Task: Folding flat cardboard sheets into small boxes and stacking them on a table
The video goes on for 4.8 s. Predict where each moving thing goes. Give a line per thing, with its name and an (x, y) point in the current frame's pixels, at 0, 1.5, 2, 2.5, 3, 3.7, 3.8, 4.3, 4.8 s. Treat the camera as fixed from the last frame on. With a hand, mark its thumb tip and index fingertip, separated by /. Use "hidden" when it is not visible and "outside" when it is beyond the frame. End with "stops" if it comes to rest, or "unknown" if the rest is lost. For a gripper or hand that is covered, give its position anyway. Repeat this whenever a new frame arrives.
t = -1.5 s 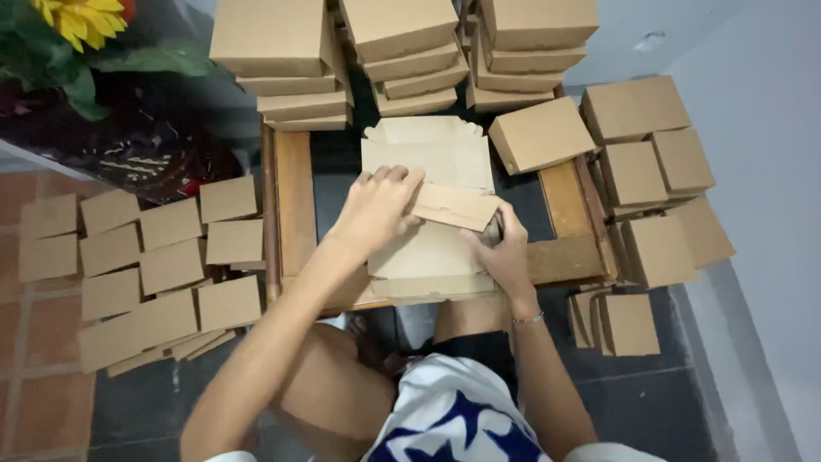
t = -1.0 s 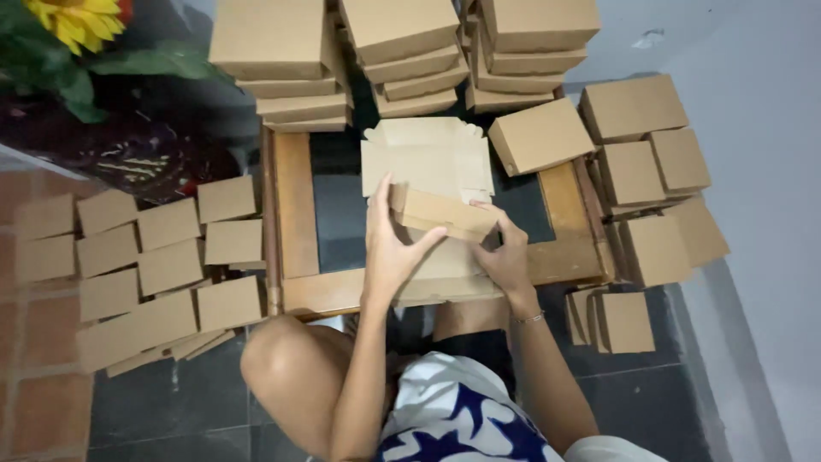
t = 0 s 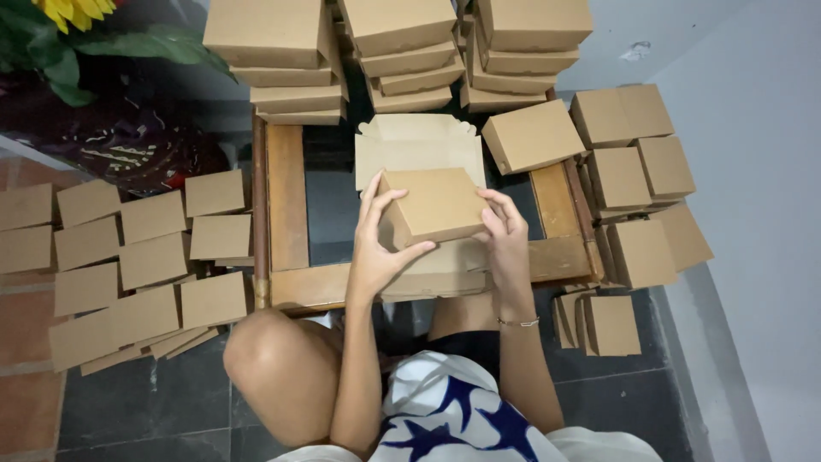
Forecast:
folded brown cardboard box: (432, 205) (534, 129) (543, 123) (538, 120) stops
flat die-cut cardboard sheet: (419, 160) (419, 160) (419, 160) (427, 208) stops
left hand: (437, 245)/(405, 192) (489, 214)/(460, 163) (513, 162)/(513, 107) (426, 163)/(430, 129) (421, 165)/(408, 130) (413, 164)/(391, 120) (413, 161)/(388, 120) stops
right hand: (486, 207)/(482, 192) (541, 146)/(593, 120) (533, 147)/(581, 123) (531, 149)/(576, 123) (527, 144)/(588, 114) (412, 167)/(411, 143) (413, 165)/(412, 137) (415, 154)/(415, 122) (413, 154)/(414, 120)

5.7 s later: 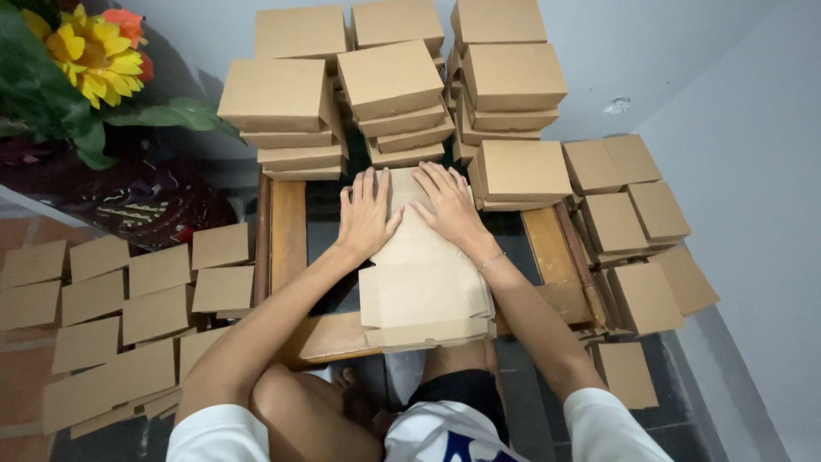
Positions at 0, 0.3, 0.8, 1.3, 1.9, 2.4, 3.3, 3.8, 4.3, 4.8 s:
left hand: (403, 210)/(387, 170) (395, 206)/(389, 172) (389, 206)/(394, 197) (389, 212)/(393, 197) (447, 280)/(431, 228) (452, 286)/(446, 237) (452, 285)/(452, 249) (452, 284)/(448, 240) stops
right hand: (411, 206)/(412, 174) (419, 199)/(415, 172) (434, 199)/(422, 195) (435, 211)/(418, 196) (431, 224)/(419, 197) (398, 219)/(415, 199) (352, 232)/(364, 205) (398, 229)/(404, 202) (410, 224)/(423, 194) (402, 216)/(406, 193)

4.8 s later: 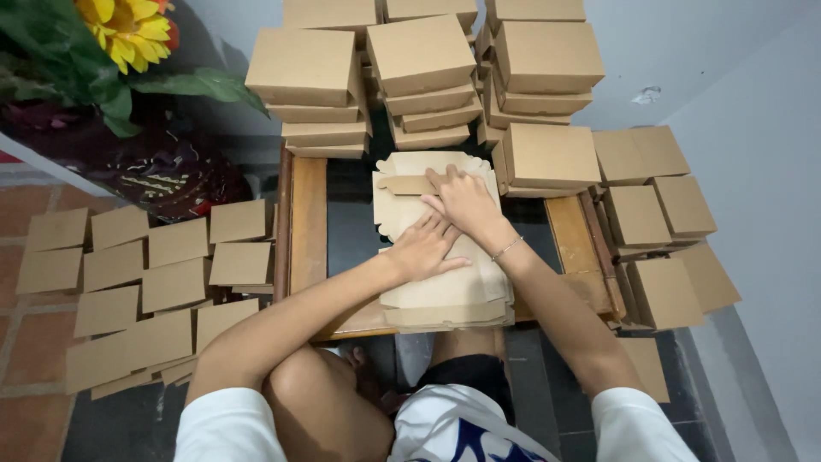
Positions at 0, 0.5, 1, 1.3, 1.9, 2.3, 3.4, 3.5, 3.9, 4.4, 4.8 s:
flat die-cut cardboard sheet: (440, 241) (439, 238) (438, 237) (435, 226) (435, 218) (438, 229) (435, 231) (434, 229) (436, 231) stops
left hand: (469, 263)/(464, 224) (472, 265)/(468, 215) (471, 266)/(470, 216) (477, 264)/(477, 218) (466, 239)/(450, 201) (466, 235)/(445, 200) (469, 244)/(459, 214) (469, 244)/(458, 213) (482, 294)/(464, 272) (456, 243)/(448, 194) (443, 227)/(435, 184)
right hand: (423, 197)/(427, 174) (435, 176)/(433, 176) (442, 177)/(437, 177) (440, 153)/(442, 154) (446, 154)/(444, 157) (460, 184)/(442, 180) (432, 205)/(431, 186) (429, 207)/(426, 186) (435, 217)/(425, 191) (439, 217)/(437, 188) (456, 222)/(466, 188)

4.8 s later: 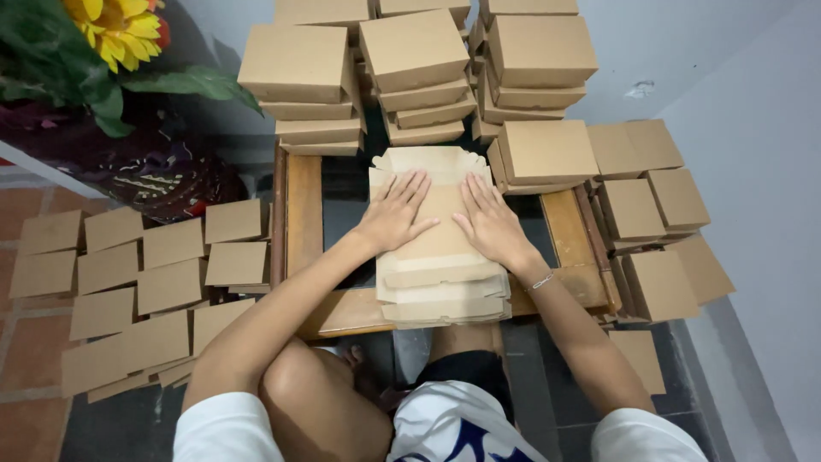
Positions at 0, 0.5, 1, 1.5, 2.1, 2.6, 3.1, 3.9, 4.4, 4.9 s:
left hand: (439, 222)/(430, 179) (464, 260)/(453, 212) (477, 303)/(480, 237) (469, 292)/(477, 247) (472, 291)/(475, 250) (463, 292)/(473, 247) (435, 234)/(442, 201) (395, 203)/(421, 165) (393, 198)/(420, 177) (402, 197)/(423, 183)
right hand: (451, 217)/(461, 183) (455, 213)/(451, 188) (460, 211)/(444, 197) (432, 211)/(424, 203) (413, 210)/(393, 203) (449, 211)/(437, 200) (459, 211)/(451, 191) (411, 204)/(413, 212) (406, 208)/(412, 212) (441, 209)/(443, 210)

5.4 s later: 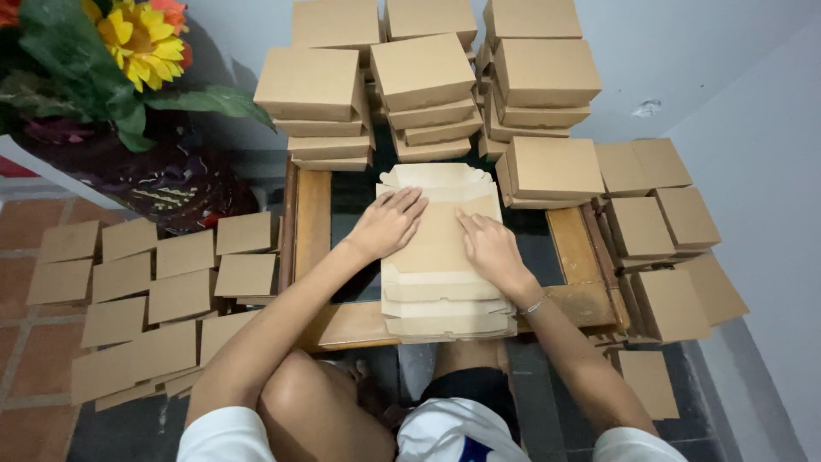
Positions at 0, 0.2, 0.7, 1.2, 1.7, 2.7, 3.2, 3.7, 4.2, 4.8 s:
flat die-cut cardboard sheet: (441, 246) (440, 248) (440, 249) (438, 247) (438, 247) (441, 234) (440, 234) (437, 226) (437, 212) (436, 222)
left hand: (420, 221)/(427, 201) (444, 286)/(446, 218) (446, 287)/(461, 214) (432, 279)/(449, 212) (429, 252)/(444, 205) (417, 200)/(393, 152) (393, 208)/(402, 177) (391, 183)/(406, 164) (398, 167)/(401, 167) (369, 115)/(417, 165)
right hand: (466, 231)/(457, 215) (463, 227)/(455, 218) (468, 220)/(461, 214) (465, 217)/(464, 217) (473, 213)/(470, 211) (447, 236)/(450, 220) (449, 243)/(451, 231) (425, 239)/(426, 212) (421, 244)/(417, 210) (426, 249)/(426, 222)

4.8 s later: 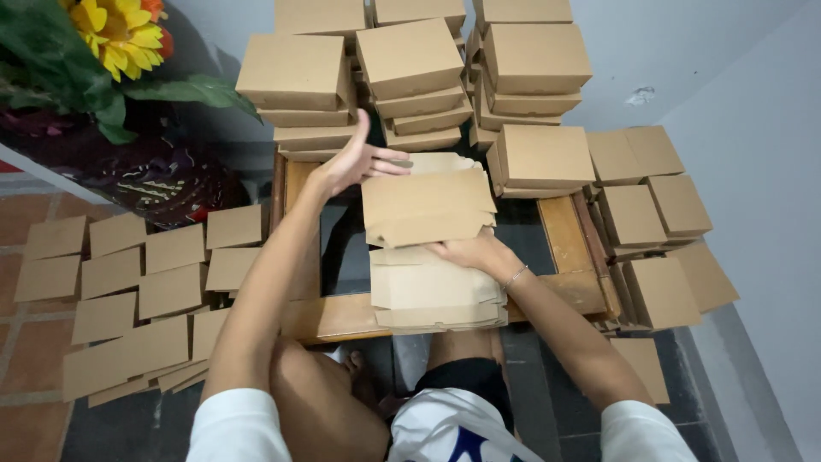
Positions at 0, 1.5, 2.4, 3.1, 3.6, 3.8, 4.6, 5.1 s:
flat die-cut cardboard sheet: (428, 214) (432, 225) (435, 228) (433, 230) stops
left hand: (357, 104)/(409, 155) (435, 197)/(449, 186) (449, 202)/(447, 179) (442, 209)/(441, 180) (442, 215)/(443, 180) (444, 221)/(443, 181) (446, 218)/(460, 202) (455, 245)/(463, 209)
right hand: (418, 242)/(418, 214) (470, 211)/(454, 210) (451, 195)/(438, 186) (420, 276)/(423, 259) (421, 333)/(400, 279) (424, 298)/(412, 291) (442, 181)/(447, 177) (433, 182)/(444, 177)

